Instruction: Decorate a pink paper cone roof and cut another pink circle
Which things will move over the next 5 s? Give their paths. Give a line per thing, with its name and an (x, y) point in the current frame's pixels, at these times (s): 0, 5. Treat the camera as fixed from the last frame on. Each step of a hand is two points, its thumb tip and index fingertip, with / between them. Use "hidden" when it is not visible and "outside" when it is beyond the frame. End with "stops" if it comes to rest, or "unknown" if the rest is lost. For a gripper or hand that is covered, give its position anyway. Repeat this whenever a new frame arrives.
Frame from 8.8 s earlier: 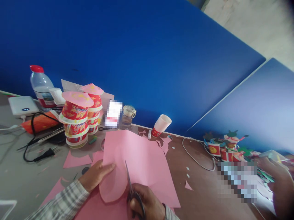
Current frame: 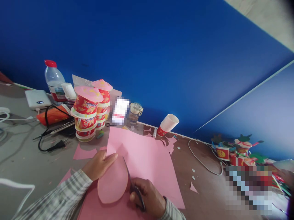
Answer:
black-handled scissors: (132, 185) (127, 159)
right hand: (129, 196)/(133, 197) (121, 164)/(124, 165)

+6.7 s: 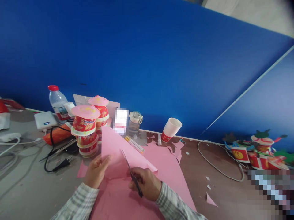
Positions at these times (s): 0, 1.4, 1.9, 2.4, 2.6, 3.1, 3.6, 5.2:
pink paper sheet with a partly cut circle: (119, 156) hidden (122, 165) (124, 170) (125, 172) (124, 168) (123, 166) (122, 168)
black-handled scissors: (132, 174) (151, 179) (152, 189) (150, 189) (150, 189) (145, 182) (141, 179) (138, 180)
right hand: (131, 185)/(128, 180) (156, 198)/(144, 183) (159, 206)/(149, 194) (156, 207)/(145, 194) (156, 206)/(146, 195) (152, 192)/(140, 190) (147, 185)/(137, 185) (143, 187)/(135, 189)

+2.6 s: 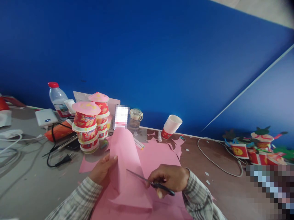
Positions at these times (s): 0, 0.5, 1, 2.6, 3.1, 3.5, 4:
pink paper sheet with a partly cut circle: (126, 167) (125, 163) (124, 161) (123, 164) (123, 164) (122, 164) hidden
black-handled scissors: (151, 183) (145, 177) (142, 173) (139, 175) stops
right hand: (156, 199)/(146, 189) (152, 185)/(141, 184) (148, 179)/(137, 179) (144, 181)/(136, 183) (142, 182)/(135, 183) (142, 183)/(135, 182) (140, 185)/(134, 184)

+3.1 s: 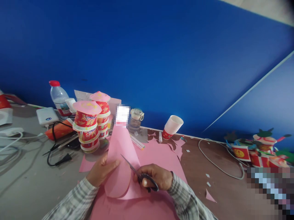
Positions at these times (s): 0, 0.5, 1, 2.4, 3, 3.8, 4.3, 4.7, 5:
pink paper sheet with a partly cut circle: (123, 164) (122, 164) hidden (121, 169) (122, 171) (121, 154) (117, 157) (123, 156) (127, 155)
black-handled scissors: (139, 175) (138, 176) (137, 176) (138, 179) (139, 180) (136, 164) (133, 169) (143, 173) (144, 171)
right hand: (143, 183)/(136, 183) (142, 184)/(135, 183) (141, 186)/(134, 184) (141, 190)/(135, 186) (142, 191)/(136, 188) (135, 174)/(130, 169) (137, 181)/(126, 174) (148, 191)/(133, 175) (147, 188)/(136, 171)

